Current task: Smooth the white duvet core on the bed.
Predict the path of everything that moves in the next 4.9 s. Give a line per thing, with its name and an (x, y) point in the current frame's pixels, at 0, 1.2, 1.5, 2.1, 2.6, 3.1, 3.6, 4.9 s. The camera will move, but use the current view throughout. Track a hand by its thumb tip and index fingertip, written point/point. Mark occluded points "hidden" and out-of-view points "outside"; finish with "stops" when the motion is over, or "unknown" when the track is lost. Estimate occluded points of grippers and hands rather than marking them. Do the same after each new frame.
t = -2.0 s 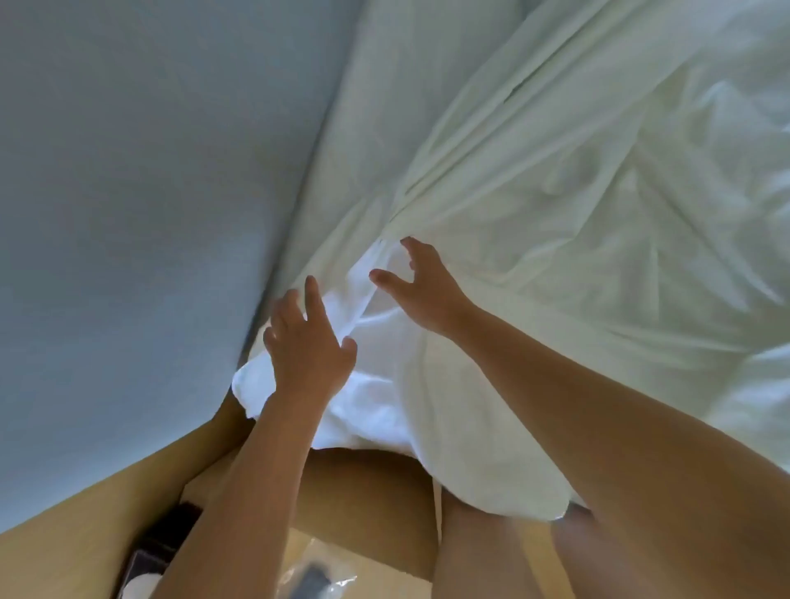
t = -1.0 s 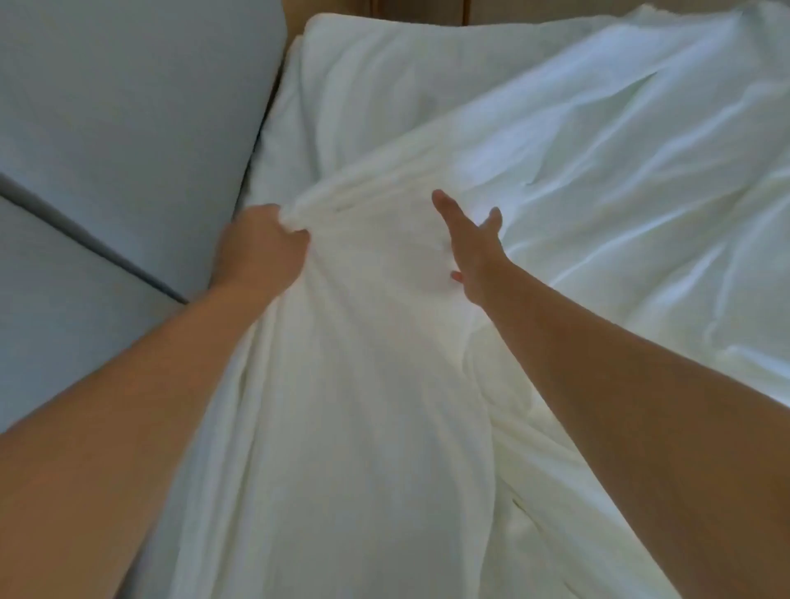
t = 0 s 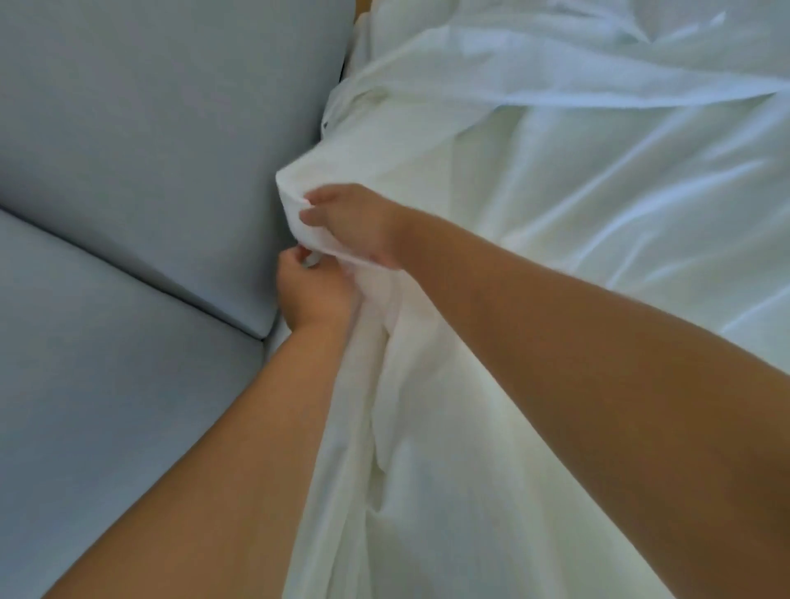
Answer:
white duvet cover: (506, 272) (528, 264) (589, 309) (631, 379) (568, 495) outside outside hidden
left hand: (332, 247)/(317, 245) (504, 282)/(443, 296) (757, 377)/(706, 343) outside outside unknown
right hand: (312, 207)/(314, 202) (517, 306)/(509, 289) outside outside outside unknown

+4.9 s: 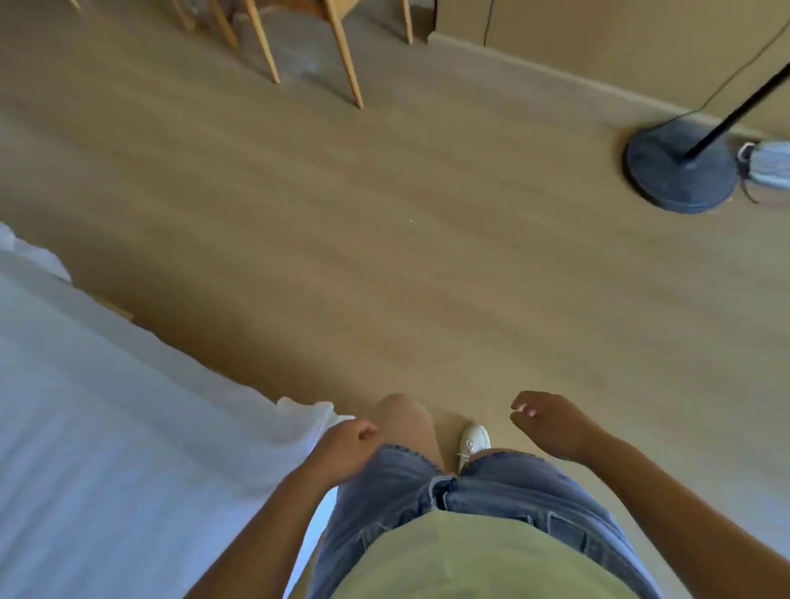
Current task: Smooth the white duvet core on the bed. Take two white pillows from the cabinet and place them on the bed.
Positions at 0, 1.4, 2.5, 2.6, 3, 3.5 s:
left hand: (378, 433)/(379, 441) outside outside outside outside outside
right hand: (514, 412)/(511, 411) outside outside outside outside outside

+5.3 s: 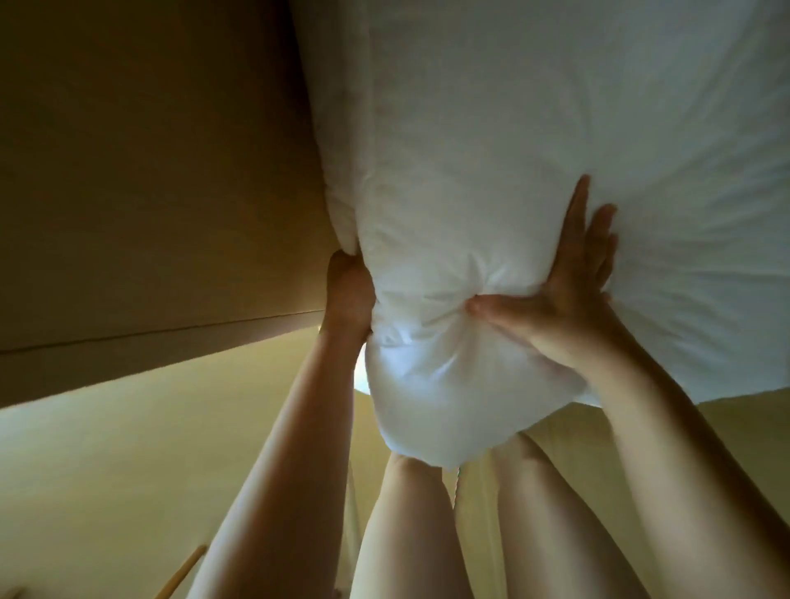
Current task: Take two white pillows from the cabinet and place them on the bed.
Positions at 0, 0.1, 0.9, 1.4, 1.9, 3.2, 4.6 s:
white quilted duvet: (506, 198) (517, 173) (508, 90) (545, 194) hidden outside outside
right hand: (457, 298)/(585, 166) (518, 257)/(644, 88) (553, 48)/(595, 130) (632, 198)/(640, 192) unknown

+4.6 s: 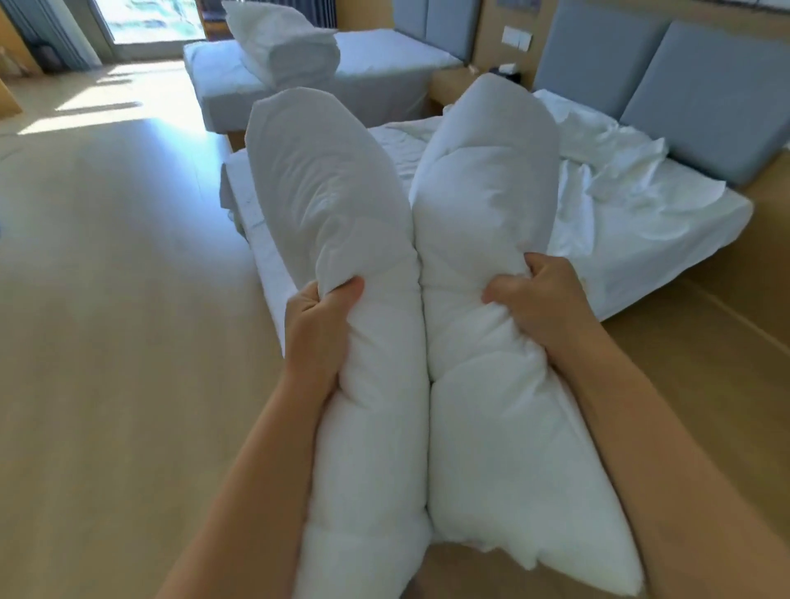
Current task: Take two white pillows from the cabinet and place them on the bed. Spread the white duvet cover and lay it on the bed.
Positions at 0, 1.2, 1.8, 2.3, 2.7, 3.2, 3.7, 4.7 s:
white quilted duvet: (423, 321) (427, 167) (434, 158) (472, 153) (483, 144) (492, 149) (560, 127) (372, 237)
left hand: (362, 282)/(370, 285) (420, 178)/(399, 178) (432, 161)/(412, 153) (518, 153)/(498, 150) (497, 161)/(476, 152) (509, 158)/(493, 177) (614, 120)/(602, 125) (523, 331)/(512, 344)
right hand: (484, 288)/(495, 295) (434, 164)/(453, 160) (444, 158)/(453, 153) (522, 149)/(522, 153) (517, 160)/(511, 151) (524, 152)/(515, 147) (610, 128)/(606, 128) (512, 276)/(504, 282)

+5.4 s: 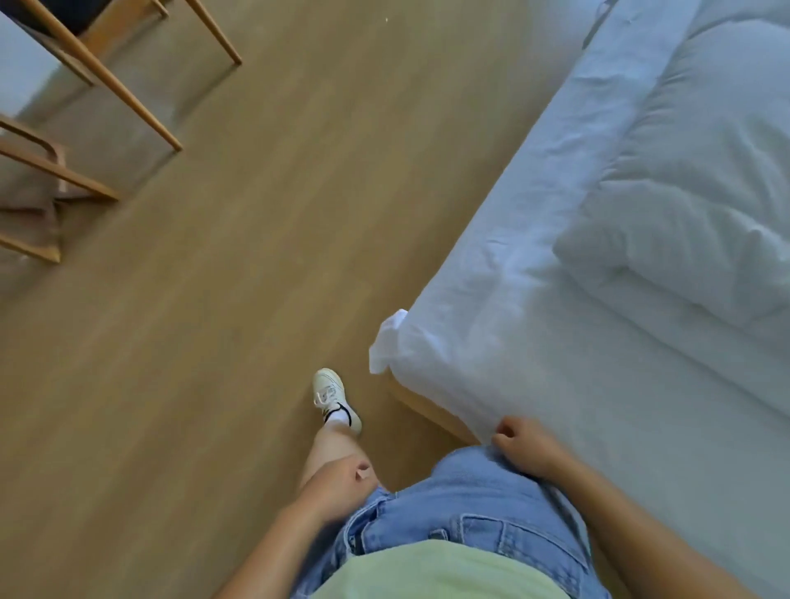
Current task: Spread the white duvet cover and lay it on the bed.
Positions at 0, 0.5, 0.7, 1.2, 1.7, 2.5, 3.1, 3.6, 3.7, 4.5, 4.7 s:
white quilted duvet: (697, 210) (697, 210) (697, 210) (697, 210) (739, 281) (667, 133) (648, 130) (645, 107) (662, 60) (725, 3) outside
left hand: (368, 478)/(370, 471) (278, 239)/(278, 244) (357, 140)/(355, 149) outside outside outside (582, 4)/(610, 40) outside outside outside outside
right hand: (498, 437)/(499, 447) (389, 273)/(386, 280) (477, 192)/(477, 199) (769, 116)/outside outside outside outside/(578, 41) (578, 10)/(588, 43) outside outside outside

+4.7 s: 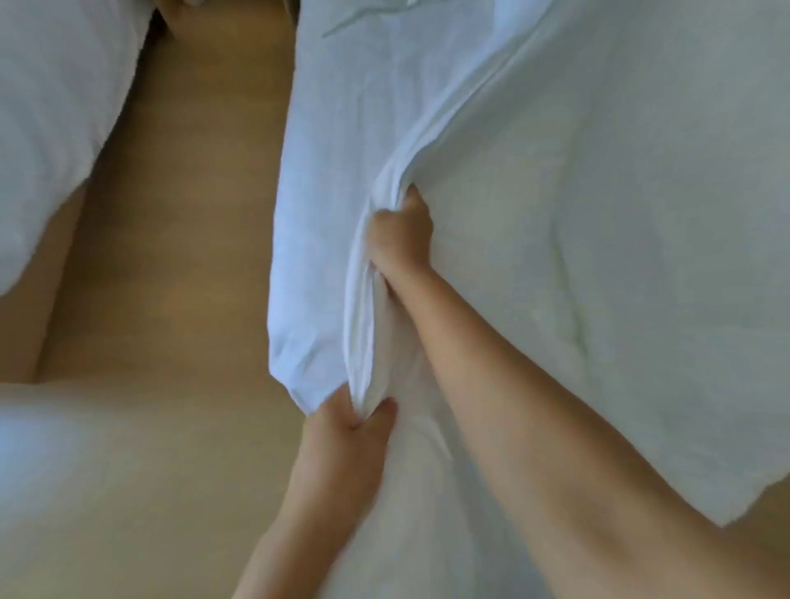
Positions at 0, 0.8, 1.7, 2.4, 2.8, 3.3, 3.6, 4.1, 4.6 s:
white quilted duvet: (543, 235) (463, 208) (664, 177) outside outside outside outside outside outside
left hand: (386, 400)/(386, 418) (362, 385)/(319, 359) outside outside outside outside outside outside outside
right hand: (387, 222)/(392, 187) (485, 314)/(528, 286) outside outside outside outside outside outside outside

